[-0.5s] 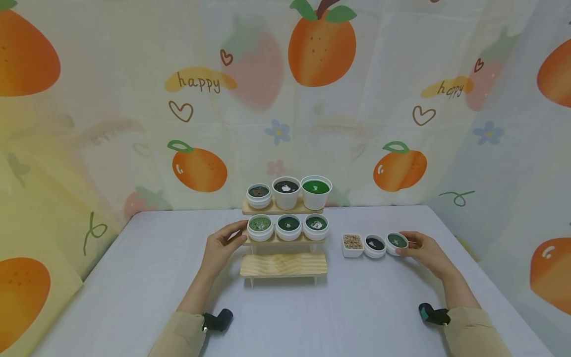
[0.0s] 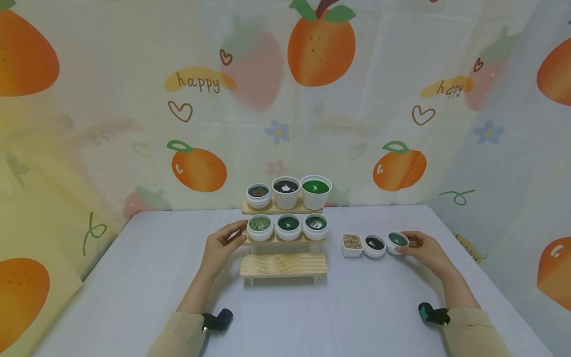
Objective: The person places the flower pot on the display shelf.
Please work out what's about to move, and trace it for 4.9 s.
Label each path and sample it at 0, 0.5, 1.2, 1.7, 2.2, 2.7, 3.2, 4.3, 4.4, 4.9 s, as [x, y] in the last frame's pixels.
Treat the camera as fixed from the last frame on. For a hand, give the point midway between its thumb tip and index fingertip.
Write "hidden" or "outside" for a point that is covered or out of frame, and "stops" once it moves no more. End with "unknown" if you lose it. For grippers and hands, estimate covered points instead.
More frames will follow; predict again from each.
round white pot with teal top: [397, 243] [400, 238] [401, 232] [393, 227] [378, 228] [359, 235] [348, 241] [309, 262] [303, 262] [281, 265]
right hand: [391, 240] [394, 235] [394, 228] [387, 224] [373, 225] [355, 233] [343, 240] [302, 259] [297, 261] [276, 263]

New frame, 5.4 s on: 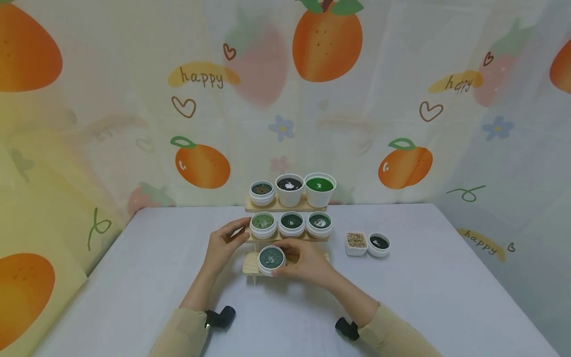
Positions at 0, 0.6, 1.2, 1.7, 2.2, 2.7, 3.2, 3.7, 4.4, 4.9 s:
right hand: [267, 259] [260, 258] [260, 257] [265, 259] [280, 260] [300, 267] [325, 264] [350, 237] [373, 225] [373, 234]

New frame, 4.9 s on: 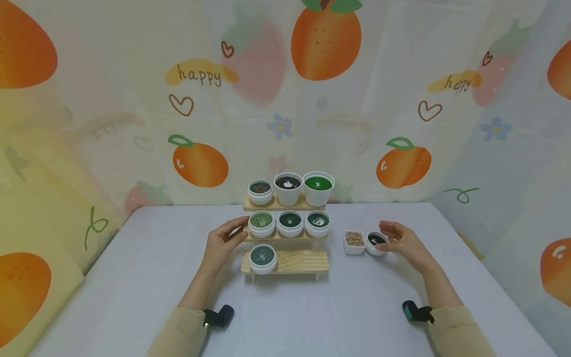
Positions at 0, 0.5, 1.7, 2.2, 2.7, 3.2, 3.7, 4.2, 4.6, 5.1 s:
round white pot with black top: [377, 244] [377, 243] [378, 242] [382, 230] [379, 226] [367, 228] [353, 238] [338, 252] [319, 258] [301, 260]
right hand: [371, 233] [370, 238] [370, 239] [375, 228] [373, 223] [360, 225] [347, 236] [331, 249] [312, 256] [295, 257]

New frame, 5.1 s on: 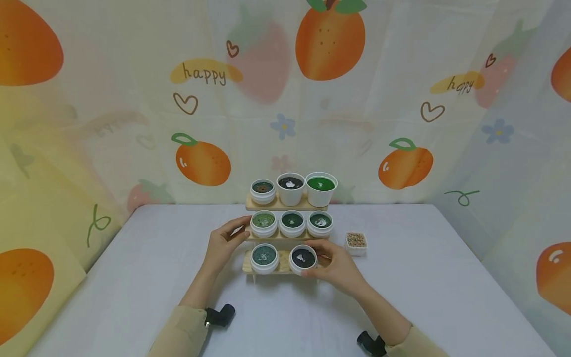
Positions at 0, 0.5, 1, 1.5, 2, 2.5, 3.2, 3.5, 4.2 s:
right hand: [297, 257] [292, 255] [291, 254] [291, 255] [296, 255] [309, 257] [339, 244] [349, 235] [354, 232]

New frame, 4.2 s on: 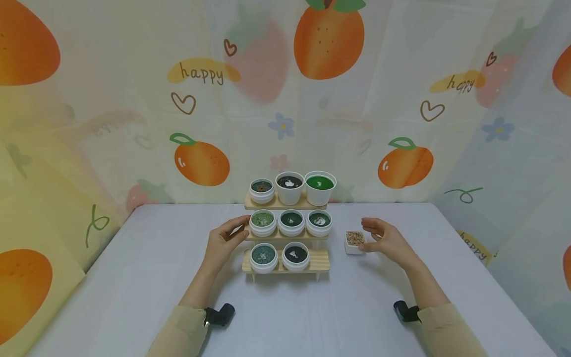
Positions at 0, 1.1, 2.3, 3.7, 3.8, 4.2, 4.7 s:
square white pot with pebbles: [355, 242] [355, 242] [350, 242] [330, 253] [328, 252] [323, 253] [322, 253]
right hand: [353, 232] [352, 238] [348, 238] [329, 250] [327, 250] [323, 251] [322, 251]

